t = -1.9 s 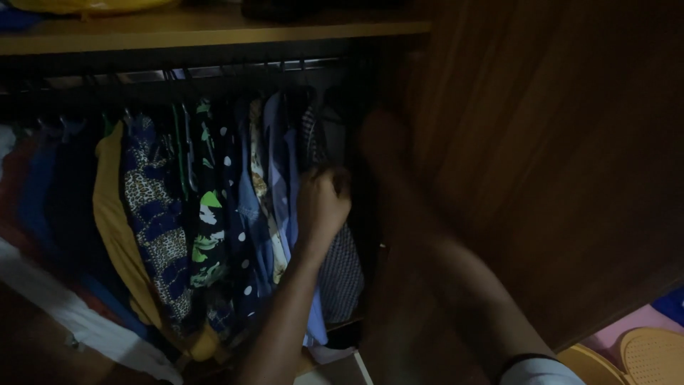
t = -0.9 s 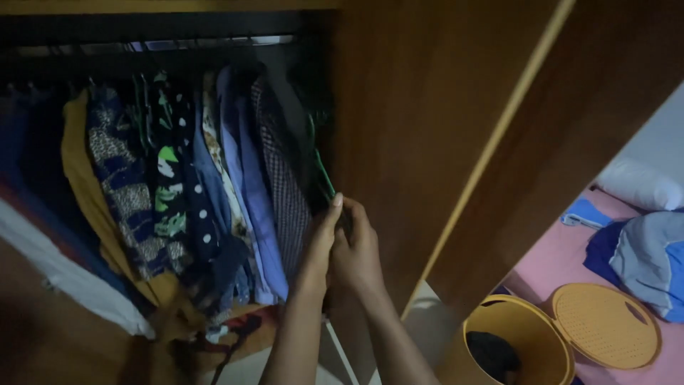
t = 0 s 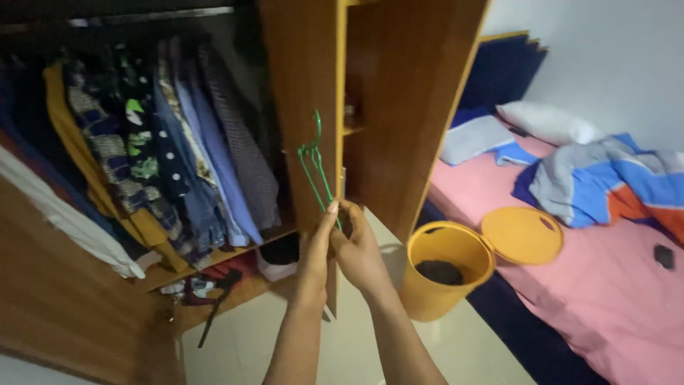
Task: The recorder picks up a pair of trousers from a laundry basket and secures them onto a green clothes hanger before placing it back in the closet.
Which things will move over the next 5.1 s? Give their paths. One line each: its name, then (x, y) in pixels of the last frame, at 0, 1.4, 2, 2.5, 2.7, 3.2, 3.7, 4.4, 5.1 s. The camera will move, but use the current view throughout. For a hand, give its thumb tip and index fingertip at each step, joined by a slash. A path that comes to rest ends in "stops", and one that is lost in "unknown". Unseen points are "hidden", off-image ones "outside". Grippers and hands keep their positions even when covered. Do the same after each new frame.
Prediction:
green clothes hanger: (317, 171) (559, 188) (508, 199) (512, 221) (522, 228) stops
black trousers: (439, 273) (439, 273) (439, 273) (439, 273) (439, 273) (439, 273) (419, 272) (413, 280) (470, 214)
left hand: (331, 205)/(342, 205) (524, 207)/(514, 210) (494, 211)/(487, 216) (445, 248)/(439, 256) (438, 265)/(432, 267) (436, 261)/(432, 259) (434, 257)/(431, 255) (434, 258)/(431, 256) (434, 253)/(430, 249)
right hand: (331, 226)/(330, 202) (581, 222)/(573, 213) (516, 224)/(513, 218) (515, 243)/(524, 246) (464, 246)/(465, 245) (417, 279)/(419, 275) (424, 277)/(425, 271) (433, 271)/(434, 272) (457, 205)/(456, 207)

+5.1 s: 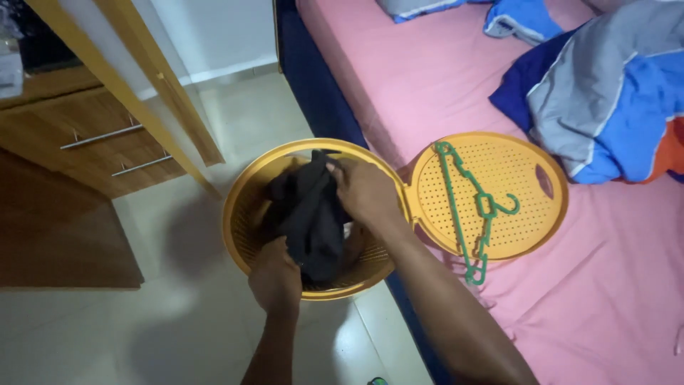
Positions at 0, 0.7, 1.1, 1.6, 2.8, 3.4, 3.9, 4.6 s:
black trousers: (313, 219) (379, 168) hidden hidden hidden hidden hidden hidden
left hand: (285, 248)/(282, 239) (291, 210)/(314, 191) unknown
right hand: (330, 168)/(335, 167) (420, 130)/(394, 124) (561, 38)/(533, 27) outside unknown

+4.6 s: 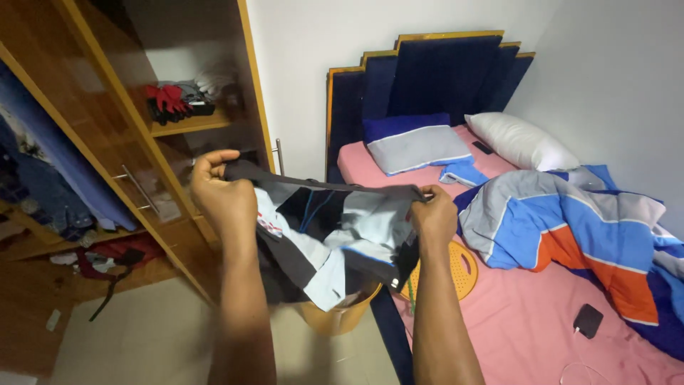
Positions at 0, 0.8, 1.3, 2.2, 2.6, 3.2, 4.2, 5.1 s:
black trousers: (331, 241) (349, 214) (337, 203) (323, 236) (311, 229) (326, 229) (302, 249) (328, 237)
left hand: (239, 171)/(234, 155) (237, 205)/(242, 212) (197, 162)/(204, 138) (168, 182)/(174, 161) (213, 199)/(172, 149) (190, 191)/(158, 180) (241, 194)/(235, 192) (252, 216)/(228, 191)
right hand: (418, 198)/(422, 190) (437, 136)/(431, 119) (468, 135)/(437, 126) (432, 147)/(417, 152) (417, 167)/(417, 131) (420, 167)/(443, 157) (352, 178)/(356, 172) (356, 163)/(364, 158)

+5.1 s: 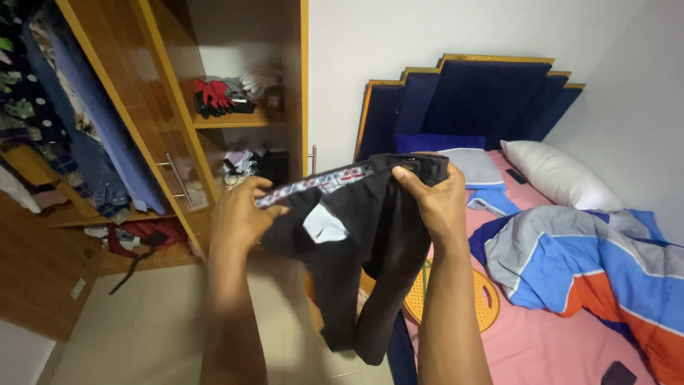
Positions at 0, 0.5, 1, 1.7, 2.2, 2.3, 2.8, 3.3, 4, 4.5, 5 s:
black trousers: (358, 241) (378, 256) (366, 266) (359, 235) (345, 246) (344, 246) (350, 246) (332, 210) (357, 241) (373, 248) (367, 228)
left hand: (286, 210)/(266, 183) (308, 206)/(297, 205) (276, 213)/(276, 200) (308, 187)/(303, 177) (281, 185)/(272, 194) (280, 183)/(270, 192) (337, 182)/(345, 180) (362, 178)/(353, 153) (289, 217)/(289, 235) (327, 251)/(338, 268) (300, 211)/(302, 201)
right hand: (397, 171)/(405, 167) (415, 187)/(424, 174) (442, 200)/(446, 187) (391, 179)/(407, 179) (389, 191)/(401, 191) (389, 190)/(398, 190) (374, 173)/(377, 155) (374, 172)/(375, 141) (411, 166)/(415, 135) (440, 164)/(447, 135) (453, 162)/(464, 131)

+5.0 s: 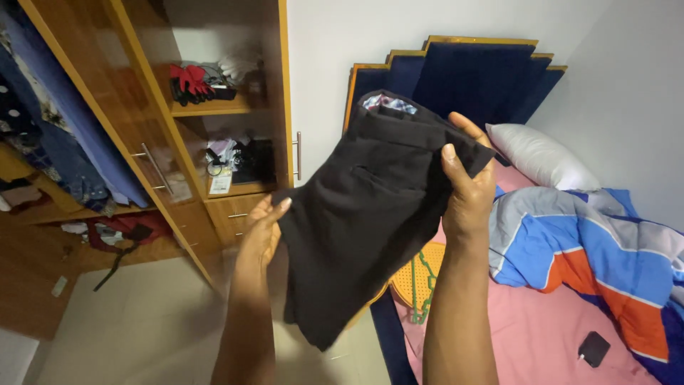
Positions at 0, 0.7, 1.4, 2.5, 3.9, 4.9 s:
black trousers: (358, 219) (358, 214) (351, 217) (343, 220) (301, 277) (299, 272)
left hand: (288, 204)/(290, 193) (284, 203)/(277, 182) (269, 192)/(268, 185) (341, 201)/(331, 205) (289, 281)/(280, 269) (289, 276)/(281, 265)
right hand: (444, 151)/(454, 119) (444, 152)/(459, 122) (439, 149)/(454, 122) (353, 190)/(366, 172) (307, 309)/(315, 307) (311, 298)/(319, 288)

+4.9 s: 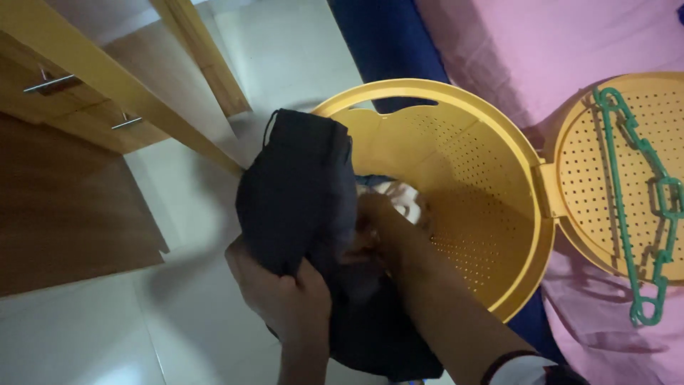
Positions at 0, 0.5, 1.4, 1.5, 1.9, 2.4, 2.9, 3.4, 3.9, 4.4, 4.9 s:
black trousers: (315, 235) (311, 239) (315, 240) (316, 233) (343, 216) outside hidden hidden hidden hidden hidden
left hand: (291, 256)/(258, 231) (293, 261)/(259, 240) (293, 262)/(250, 231) (289, 255)/(253, 223) (314, 227)/(279, 195) unknown
right hand: (344, 228)/(354, 205) (354, 220)/(360, 192) (359, 219)/(364, 212) (354, 200)/(356, 199) (371, 174)/(352, 186) unknown

